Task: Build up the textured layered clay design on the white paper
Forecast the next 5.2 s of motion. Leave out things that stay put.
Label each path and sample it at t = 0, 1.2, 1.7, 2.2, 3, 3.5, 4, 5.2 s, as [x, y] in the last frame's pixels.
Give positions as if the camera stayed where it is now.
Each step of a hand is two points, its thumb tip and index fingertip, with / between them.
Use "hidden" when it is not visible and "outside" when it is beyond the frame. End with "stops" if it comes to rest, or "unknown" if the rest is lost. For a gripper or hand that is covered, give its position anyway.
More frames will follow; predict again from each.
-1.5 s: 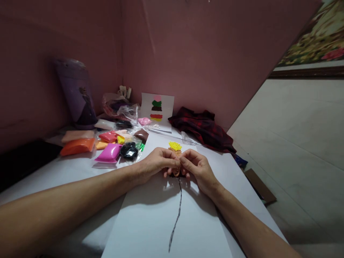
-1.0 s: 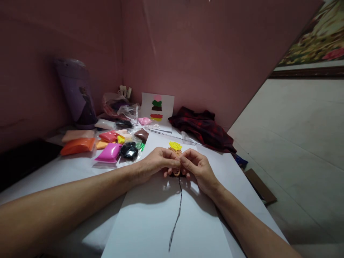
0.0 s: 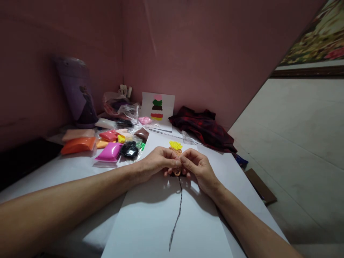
thin peach clay strand: [177, 171] [177, 170] [177, 171] [177, 171] [177, 169] [177, 168] [178, 164] [177, 160]
left hand: [183, 164]/[180, 168] [183, 165]/[179, 168] [183, 166]/[179, 170] [183, 166]/[178, 170] [183, 164]/[180, 168] [183, 162]/[180, 167] [183, 160]/[178, 164] [181, 152]/[176, 157]
right hand: [180, 157]/[182, 161] [179, 158]/[182, 161] [179, 158]/[182, 162] [179, 158]/[182, 162] [184, 152]/[183, 161] [188, 150]/[184, 159] [201, 139]/[195, 146] [178, 153]/[179, 155]

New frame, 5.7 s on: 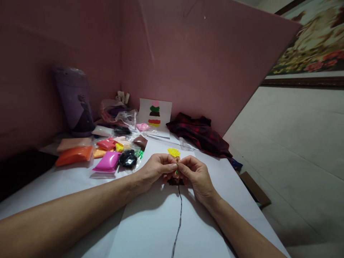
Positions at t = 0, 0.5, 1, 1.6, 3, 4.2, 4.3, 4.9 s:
left hand: [180, 166]/[175, 168] [180, 164]/[176, 168] [181, 166]/[177, 169] [183, 169]/[178, 173] [181, 161]/[180, 173] [183, 168]/[179, 169] stops

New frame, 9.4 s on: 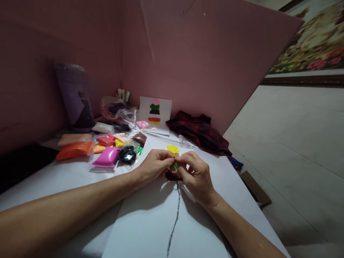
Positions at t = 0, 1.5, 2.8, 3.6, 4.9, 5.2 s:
thin peach clay strand: [174, 166] [173, 164] [172, 160] stops
left hand: [178, 159]/[175, 166] [178, 159]/[175, 162] [176, 160]/[173, 161] [176, 159]/[174, 162] [175, 150]/[174, 158] [177, 154]/[174, 159]

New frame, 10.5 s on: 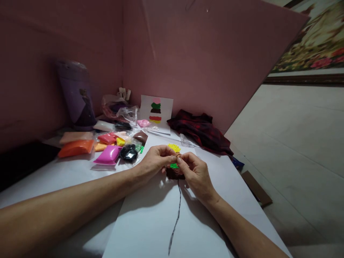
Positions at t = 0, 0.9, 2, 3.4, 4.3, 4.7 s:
left hand: [180, 157]/[176, 157] [180, 159]/[177, 160] [178, 158]/[175, 159] [181, 161]/[177, 157] [180, 163]/[177, 157] [180, 164]/[178, 158]
right hand: [178, 159]/[178, 164] [180, 157]/[179, 159] [182, 158]/[178, 156] [178, 159]/[176, 162] stops

